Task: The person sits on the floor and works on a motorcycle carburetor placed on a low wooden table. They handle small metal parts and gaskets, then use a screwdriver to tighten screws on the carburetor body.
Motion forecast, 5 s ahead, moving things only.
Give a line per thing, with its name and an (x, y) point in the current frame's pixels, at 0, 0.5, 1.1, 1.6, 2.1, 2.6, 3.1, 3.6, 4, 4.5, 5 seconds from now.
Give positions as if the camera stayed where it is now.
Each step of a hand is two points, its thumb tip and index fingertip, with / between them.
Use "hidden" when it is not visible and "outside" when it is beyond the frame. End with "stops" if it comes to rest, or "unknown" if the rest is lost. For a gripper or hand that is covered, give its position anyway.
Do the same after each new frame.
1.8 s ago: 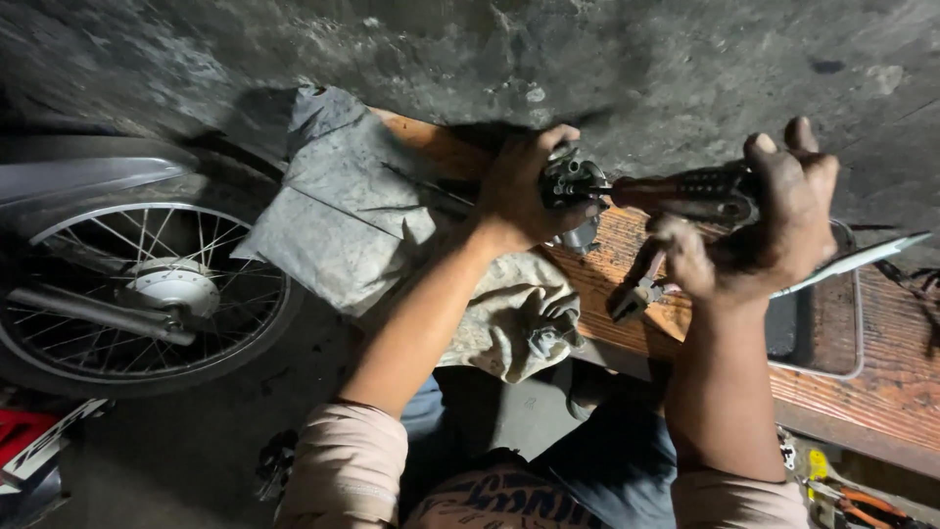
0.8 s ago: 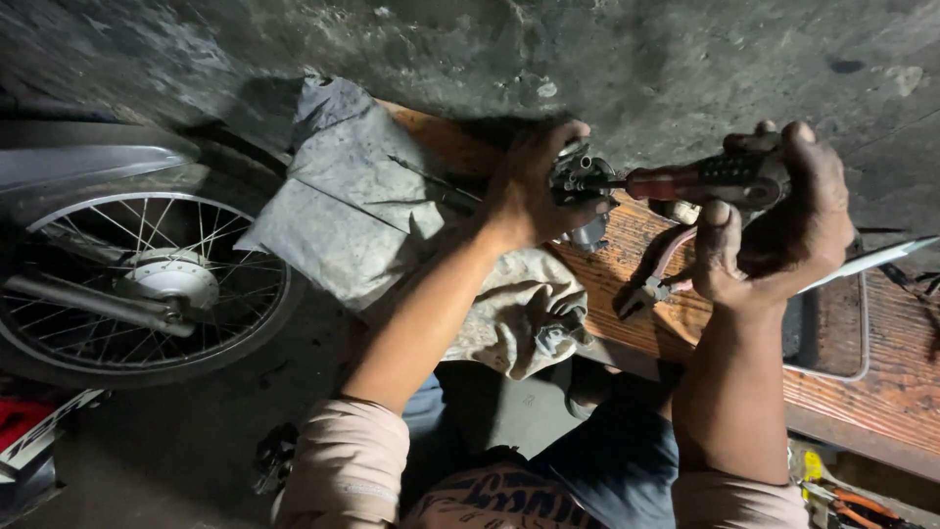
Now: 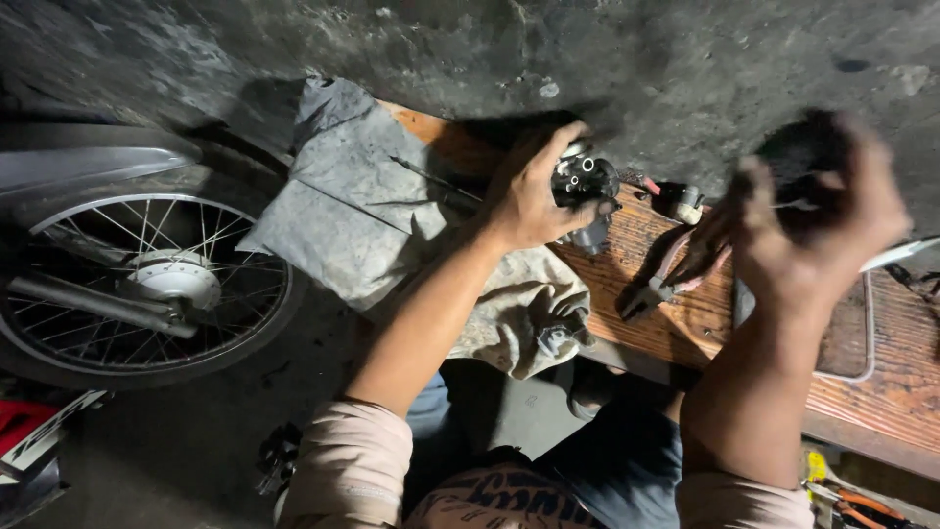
metal carburetor body: (585, 191) (583, 195) (585, 187) (596, 190) (610, 206) (620, 207) (617, 200) (613, 197) (612, 201) stops
red and black screwdriver: (708, 242) (650, 278) (633, 262) stops
cream and black cylindrical choke valve: (677, 201) hidden hidden hidden (708, 199) (719, 180) (713, 182) (666, 201) stops
left hand: (605, 208)/(584, 127) (605, 207)/(586, 132) (615, 204)/(575, 119) (635, 203)/(601, 129) (609, 251)/(646, 159) (633, 260)/(654, 154) (625, 249)/(643, 149) (627, 236)/(657, 154) (625, 241)/(661, 155) (638, 245)/(660, 158) (635, 239)/(662, 160)
right hand: (747, 155)/(811, 117) (653, 229)/(676, 203) (712, 212)/(728, 191) (691, 225)/(711, 203) (690, 214)/(723, 190) (734, 201)/(734, 176) (740, 199)/(718, 169) (672, 221)/(688, 188) (661, 217)/(671, 195) (655, 204)/(671, 203) (654, 201)/(671, 205)

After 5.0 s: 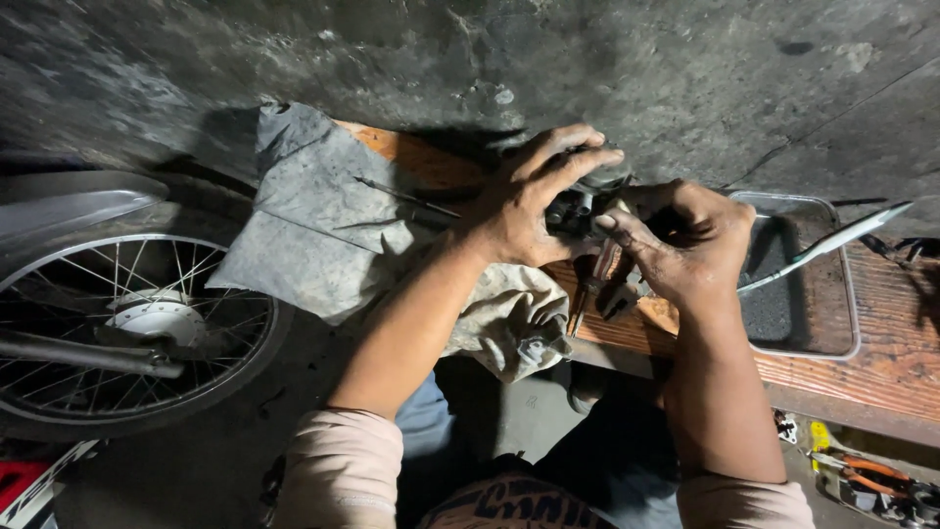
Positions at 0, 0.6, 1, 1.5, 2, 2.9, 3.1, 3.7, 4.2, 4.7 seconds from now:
metal carburetor body: (573, 210) (585, 206) (589, 200) (591, 195) (596, 199) (596, 192) (588, 185) (591, 182) (589, 182) (584, 185)
cream and black cylindrical choke valve: (617, 203) (624, 194) (632, 184) (634, 180) (633, 186) (636, 179) (630, 175) stops
left hand: (604, 241)/(619, 161) (618, 235)/(628, 164) (609, 224)/(634, 162) (600, 225)/(623, 166) (616, 221)/(635, 156) (614, 219)/(642, 155) (613, 207)/(633, 146) (628, 209)/(625, 144) (624, 209)/(623, 147) (620, 207)/(616, 146)
right hand: (617, 202)/(634, 204) (631, 205)/(627, 193) (646, 195)/(644, 190) (639, 191)/(640, 196) (626, 198)/(632, 184) (635, 184)/(638, 166) (632, 184)/(629, 165) (789, 161)/(804, 124) (679, 284)/(665, 258) (670, 296)/(655, 244)

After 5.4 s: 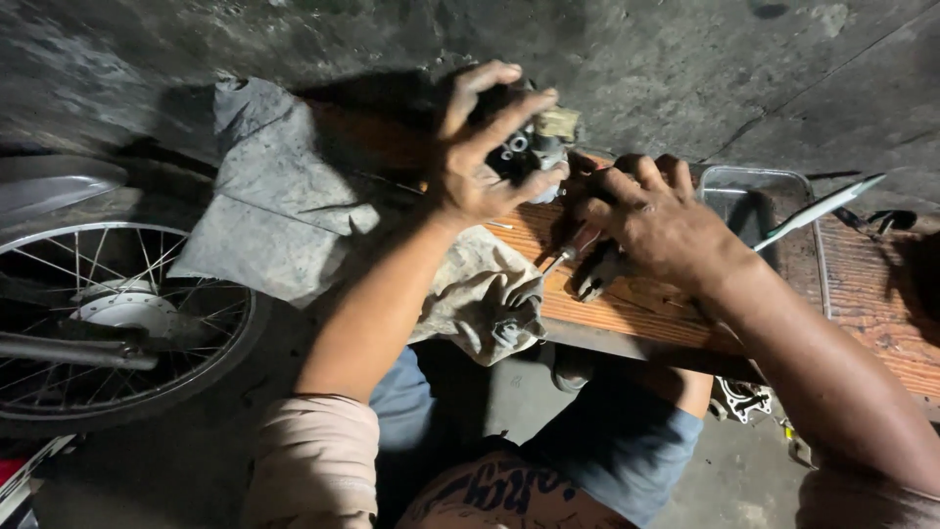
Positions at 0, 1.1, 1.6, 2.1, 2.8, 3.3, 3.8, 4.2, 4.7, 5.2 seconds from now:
metal carburetor body: (523, 147) (522, 161) (554, 179) (548, 172) (551, 174) (553, 175) (552, 181) (557, 182) (560, 176) (564, 177)
red and black screwdriver: (577, 238) hidden (622, 176) (622, 176) (622, 176) (622, 176) hidden hidden hidden hidden
cream and black cylindrical choke valve: (555, 126) (561, 159) (593, 182) (587, 169) (593, 175) (592, 172) (592, 178) (597, 181) (598, 169) (605, 162)
pink-handled pliers: (605, 267) (605, 267) (603, 271) (684, 201) (698, 188) (613, 240) (592, 240) (608, 226) stops
left hand: (555, 171)/(543, 96) (555, 198)/(555, 125) (578, 225)/(589, 152) (575, 209)/(583, 141) (576, 215)/(591, 147) (580, 213)/(590, 143) (579, 215)/(588, 147) (579, 224)/(592, 153) (593, 213)/(592, 135) (600, 214)/(586, 118)
right hand: (626, 262)/(581, 204) (583, 204)/(599, 191) (643, 277)/(586, 272) (709, 222)/(669, 184) (733, 213)/(748, 187) (649, 269)/(626, 231) (628, 268)/(598, 228) (663, 194)/(669, 170) (610, 214)/(610, 142) (634, 202)/(635, 149)

